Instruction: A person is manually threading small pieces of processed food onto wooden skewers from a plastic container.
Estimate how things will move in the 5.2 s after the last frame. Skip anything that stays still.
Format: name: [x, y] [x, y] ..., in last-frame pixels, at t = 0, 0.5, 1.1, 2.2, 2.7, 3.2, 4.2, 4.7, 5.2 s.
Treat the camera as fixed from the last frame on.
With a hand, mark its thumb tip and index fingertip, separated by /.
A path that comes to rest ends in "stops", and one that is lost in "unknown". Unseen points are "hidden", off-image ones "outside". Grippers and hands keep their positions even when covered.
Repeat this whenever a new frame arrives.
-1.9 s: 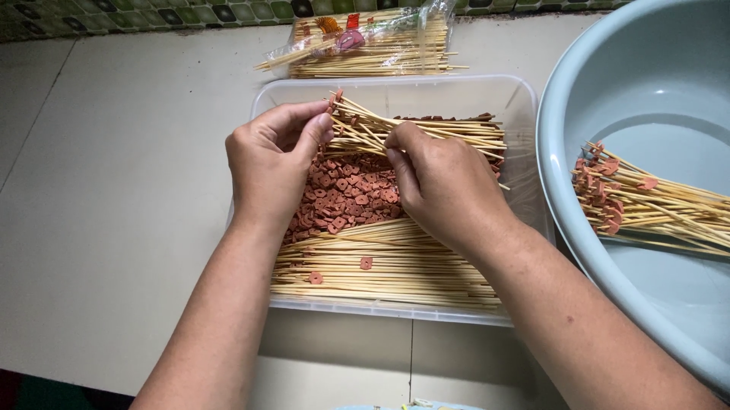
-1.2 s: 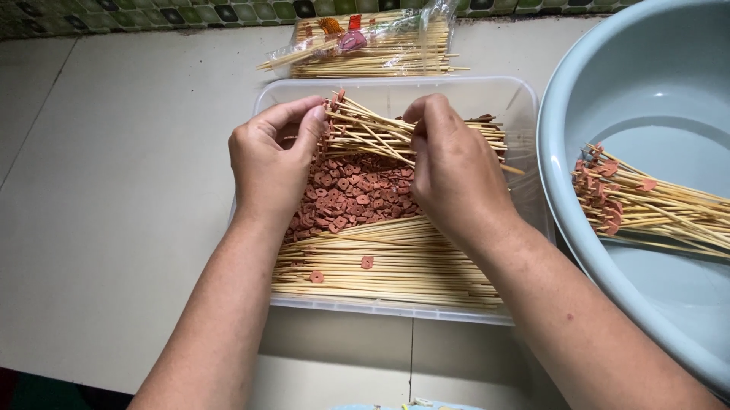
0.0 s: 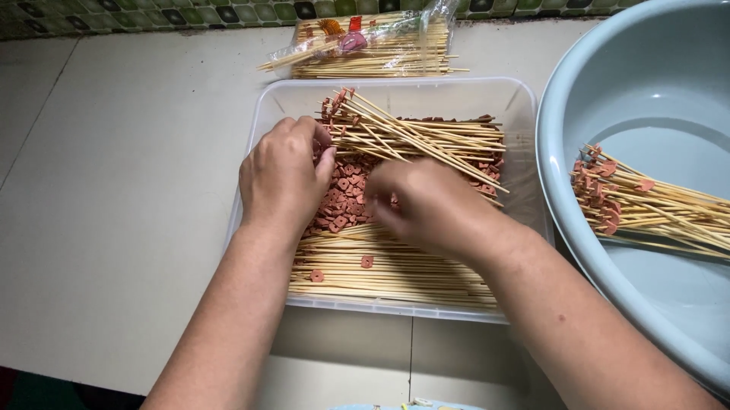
wooden skewer: hidden hidden hidden hidden [417, 231] [412, 205] [413, 178] [416, 175] [420, 170]
small reddish food slice: hidden hidden hidden [341, 173] [342, 163] [339, 152] [329, 142] [333, 140] [341, 139]
left hand: [320, 158]/[318, 149] [330, 167]/[317, 167] [318, 191]/[314, 174] [342, 186]/[340, 185] [335, 168]/[340, 170] [330, 158]/[335, 162] [320, 146]/[328, 152] [314, 149]/[331, 141] [323, 150]/[340, 137]
right hand: [382, 213]/[377, 205] [387, 254]/[388, 247] [389, 248]/[386, 249] [387, 248]/[387, 247] [388, 243]/[391, 243] [390, 205]/[393, 199] [398, 179]/[397, 179] [401, 177]/[398, 176] [404, 173]/[399, 172]

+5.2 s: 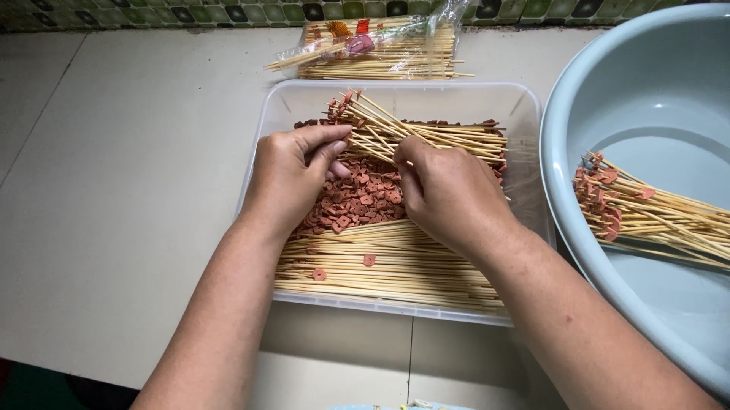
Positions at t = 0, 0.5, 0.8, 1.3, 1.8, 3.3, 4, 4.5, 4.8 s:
wooden skewer: [425, 170] [432, 156] [435, 149] [437, 138] [426, 144] hidden hidden hidden hidden
wooden skewer: hidden hidden hidden hidden hidden [402, 183] [394, 169] [398, 170] [404, 173]
small reddish food slice: [348, 138] [337, 117] [342, 108] [340, 105] hidden hidden hidden hidden hidden
left hand: [330, 149]/[347, 136] [306, 131]/[331, 118] [317, 150]/[342, 117] [333, 146]/[326, 100] [335, 158]/[351, 149] [308, 126]/[324, 119] [296, 118]/[307, 108] [304, 119]/[309, 110] [317, 122]/[320, 117]
right hand: [410, 173]/[405, 171] [441, 149]/[421, 135] [439, 146]/[418, 143] [451, 147]/[413, 144] [438, 151]/[420, 133] [388, 185]/[384, 176] [394, 180]/[384, 166] [395, 175]/[385, 159] [400, 174]/[388, 160]

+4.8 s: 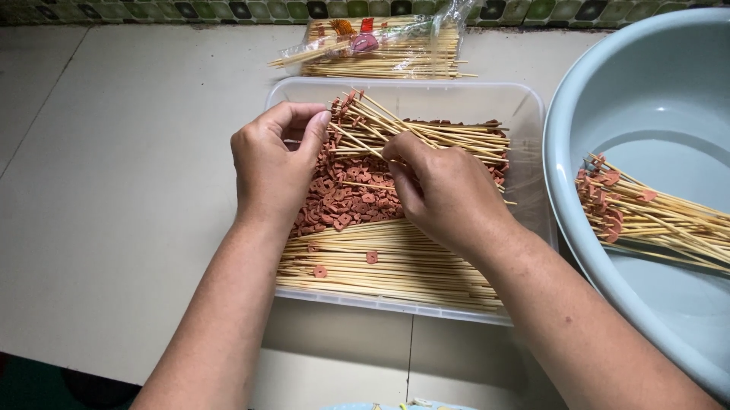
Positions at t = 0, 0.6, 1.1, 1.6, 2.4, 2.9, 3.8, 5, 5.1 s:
wooden skewer: [406, 171] [406, 134] [420, 134] hidden hidden hidden hidden hidden hidden
wooden skewer: hidden hidden hidden hidden hidden hidden [419, 236] [406, 220] [404, 206]
small reddish food slice: [327, 115] [313, 93] [328, 106] hidden hidden hidden hidden hidden hidden
small reddish food slice: hidden hidden hidden hidden hidden hidden [368, 211] [335, 127] [327, 121]
small reddish food slice: [372, 257] [372, 257] [372, 257] [372, 257] [372, 259] [373, 250] [374, 234] stops
left hand: [319, 117]/[322, 112] [305, 115]/[288, 82] [366, 183]/[366, 181] [363, 210]/[366, 192] [360, 216]/[364, 207] [361, 213]/[361, 204] [359, 214]/[362, 209] [320, 131]/[338, 122] [315, 123]/[330, 116]
right hand: [402, 171]/[390, 157] [438, 141]/[415, 128] [447, 161]/[414, 156] [433, 169]/[426, 150] [384, 262]/[391, 258] [384, 247]/[394, 243] [385, 263]/[392, 258] [384, 227]/[384, 218] [386, 212]/[387, 202]

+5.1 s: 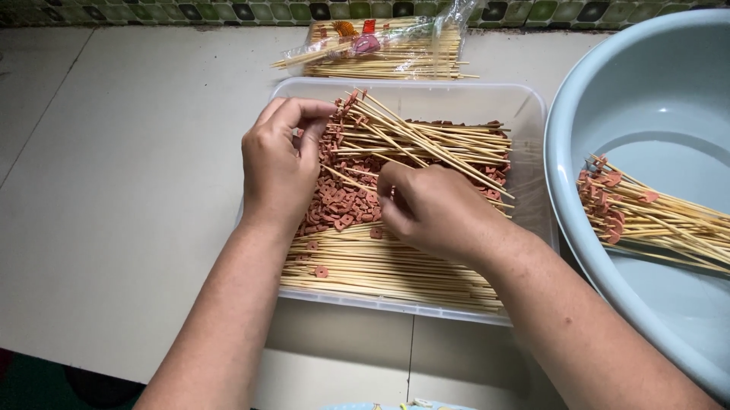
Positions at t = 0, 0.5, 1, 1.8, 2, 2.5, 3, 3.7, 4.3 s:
wooden skewer: [405, 205] [406, 178] [407, 175] [409, 174] [411, 175] [419, 179] [436, 167] [429, 145] [435, 124]
small reddish food slice: [328, 120] [331, 123] [329, 121] [330, 122] [335, 122] [343, 127] [346, 115] [331, 114] [337, 81]
left hand: [317, 122]/[332, 115] [320, 124]/[335, 113] [321, 123]/[327, 109] [321, 124]/[325, 108] [325, 125]/[327, 110] [335, 130]/[337, 118] [344, 138]/[339, 119] [327, 119]/[323, 108] [375, 199]/[370, 185]
right hand: [387, 211]/[388, 201] [400, 179]/[383, 161] [401, 177]/[383, 161] [402, 174]/[382, 157] [403, 172]/[383, 156] [402, 172]/[383, 155] [419, 156]/[400, 146] [426, 151]/[418, 122] [451, 141]/[420, 139]

